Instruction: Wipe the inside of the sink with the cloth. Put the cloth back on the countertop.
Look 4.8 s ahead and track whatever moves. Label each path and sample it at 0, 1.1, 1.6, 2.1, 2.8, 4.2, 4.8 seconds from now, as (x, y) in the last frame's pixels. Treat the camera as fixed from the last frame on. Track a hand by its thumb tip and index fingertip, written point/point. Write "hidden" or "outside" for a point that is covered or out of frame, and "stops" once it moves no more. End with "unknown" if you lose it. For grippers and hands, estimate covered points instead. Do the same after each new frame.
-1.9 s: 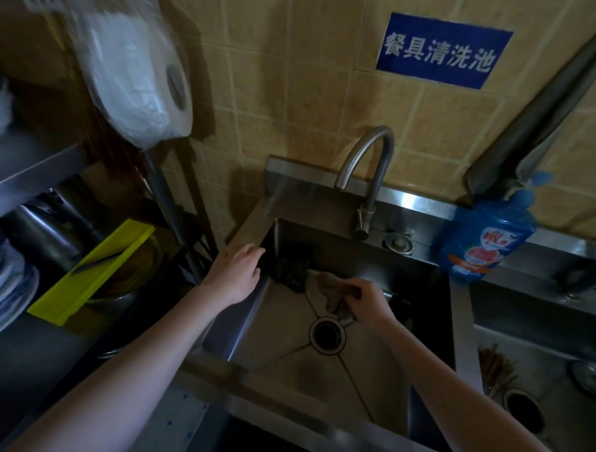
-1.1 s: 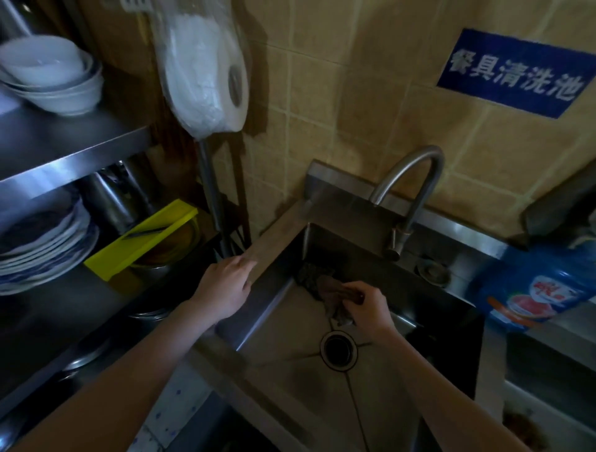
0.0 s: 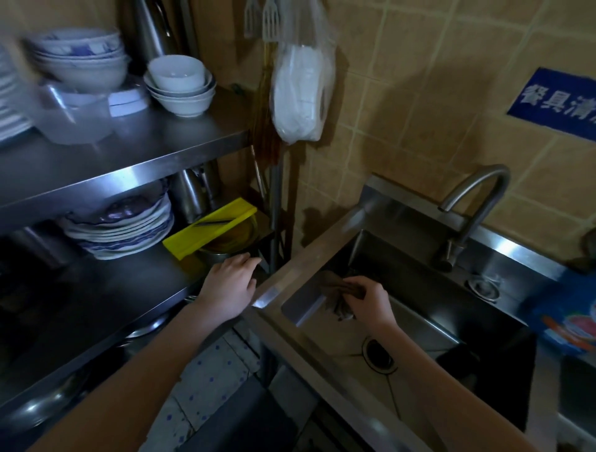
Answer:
gray cleaning cloth: (339, 291) (218, 231) (198, 145) (196, 85) (200, 101) (248, 120) (248, 120)
left hand: (254, 275)/(258, 252) (130, 238)/(134, 212) (121, 171)/(125, 149) (133, 133)/(133, 113) (127, 140)/(129, 121) (388, 233)/(395, 211) (532, 266)/(541, 245)
right hand: (346, 294)/(342, 281) (255, 231)/(250, 219) (231, 159)/(227, 149) (221, 102)/(218, 91) (228, 118)/(223, 103) (494, 270)/(494, 248) outside

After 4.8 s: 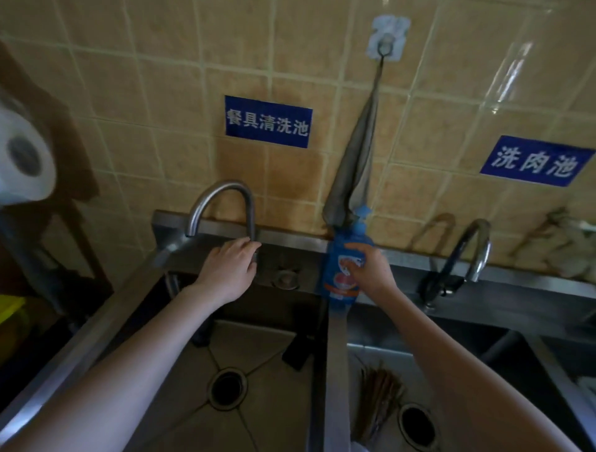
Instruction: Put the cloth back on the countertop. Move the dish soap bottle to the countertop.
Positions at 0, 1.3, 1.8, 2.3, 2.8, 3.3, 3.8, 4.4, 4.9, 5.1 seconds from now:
blue dish soap bottle: (344, 266) (344, 266) (347, 262) (343, 270) (340, 260) (275, 260) (92, 282) outside hidden hidden
left hand: (256, 262)/(262, 240) (316, 261)/(316, 240) (334, 269)/(336, 230) (332, 282)/(331, 239) (333, 272)/(328, 228) (269, 273)/(253, 221) (76, 306)/(1, 239) outside unknown
right hand: (349, 261)/(345, 244) (352, 263)/(366, 234) (354, 269)/(366, 240) (350, 279)/(362, 248) (349, 271)/(359, 234) (292, 269)/(295, 220) (123, 287)/(121, 213) outside outside unknown

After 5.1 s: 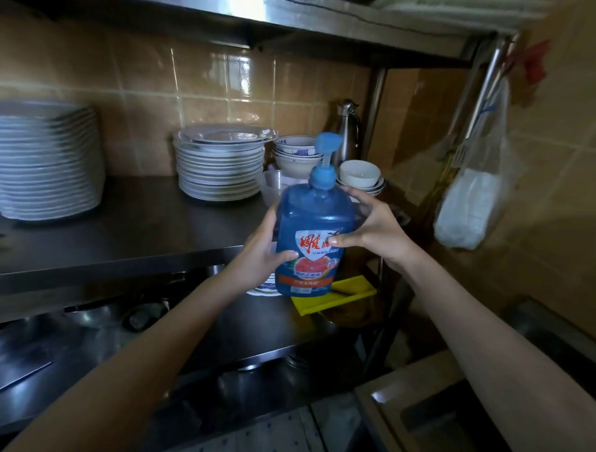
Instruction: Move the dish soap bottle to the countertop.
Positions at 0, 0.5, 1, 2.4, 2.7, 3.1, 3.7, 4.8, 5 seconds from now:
blue dish soap bottle: (312, 235) (298, 191) (302, 180) (334, 182) (338, 179) (339, 179) (340, 186) stops
left hand: (301, 250)/(289, 195) (291, 201)/(277, 159) (300, 184)/(287, 149) (332, 180)/(321, 151) (337, 179)/(323, 147) (335, 181)/(321, 148) (313, 215)/(310, 190) (493, 360)/(495, 335) (535, 388)/(537, 364)
right hand: (331, 244)/(334, 196) (312, 191)/(314, 155) (316, 179)/(315, 148) (347, 171)/(350, 146) (350, 168)/(356, 145) (353, 168)/(362, 146) (378, 225)/(379, 205) (595, 440)/(595, 406) outside

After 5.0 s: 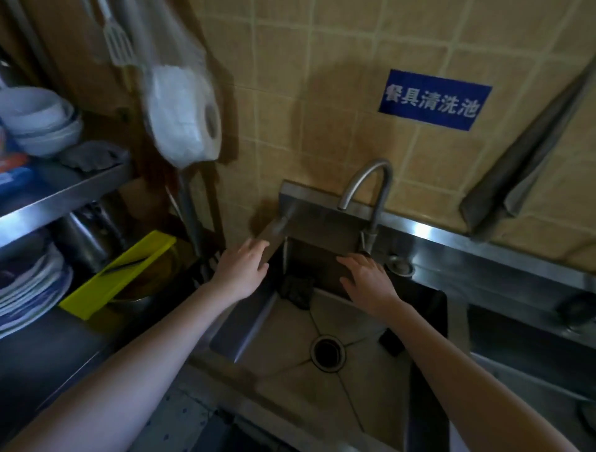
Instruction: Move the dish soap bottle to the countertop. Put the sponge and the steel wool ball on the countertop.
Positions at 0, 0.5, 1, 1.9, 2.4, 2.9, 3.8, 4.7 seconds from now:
dark rectangular sponge: (392, 342) (392, 342) (392, 342) (392, 342) (393, 338) (385, 339) (362, 338) (348, 330)
left hand: (269, 260)/(268, 239) (320, 266)/(321, 251) (339, 289)/(341, 277) (344, 310)/(345, 300) (335, 309)/(335, 301) (328, 309)/(327, 301) (312, 305)/(312, 297) (310, 302)/(312, 291)
right hand: (342, 278)/(338, 253) (383, 295)/(380, 276) (392, 325)/(391, 309) (387, 335)/(394, 327) (382, 332)/(393, 328) (380, 341)/(387, 330) (360, 342)/(368, 328) (347, 335)/(354, 318)

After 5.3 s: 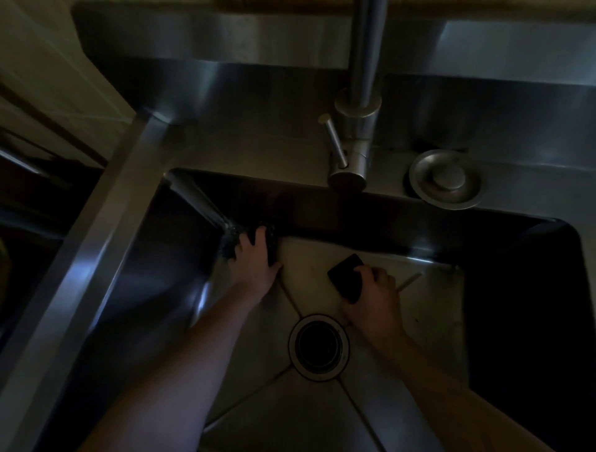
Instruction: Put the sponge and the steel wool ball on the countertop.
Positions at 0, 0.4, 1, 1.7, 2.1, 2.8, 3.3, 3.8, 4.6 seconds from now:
dark rectangular sponge: (348, 277) (350, 278) (346, 297) (143, 361) outside hidden hidden hidden hidden
steel wool ball: (250, 242) (250, 248) (213, 265) outside hidden hidden hidden hidden hidden
left hand: (279, 263)/(261, 229) (263, 270)/(259, 241) (234, 298)/(231, 252) outside unknown
right hand: (346, 301)/(356, 270) (349, 304)/(359, 271) (339, 331)/(359, 276) (150, 412)/(171, 311) outside unknown

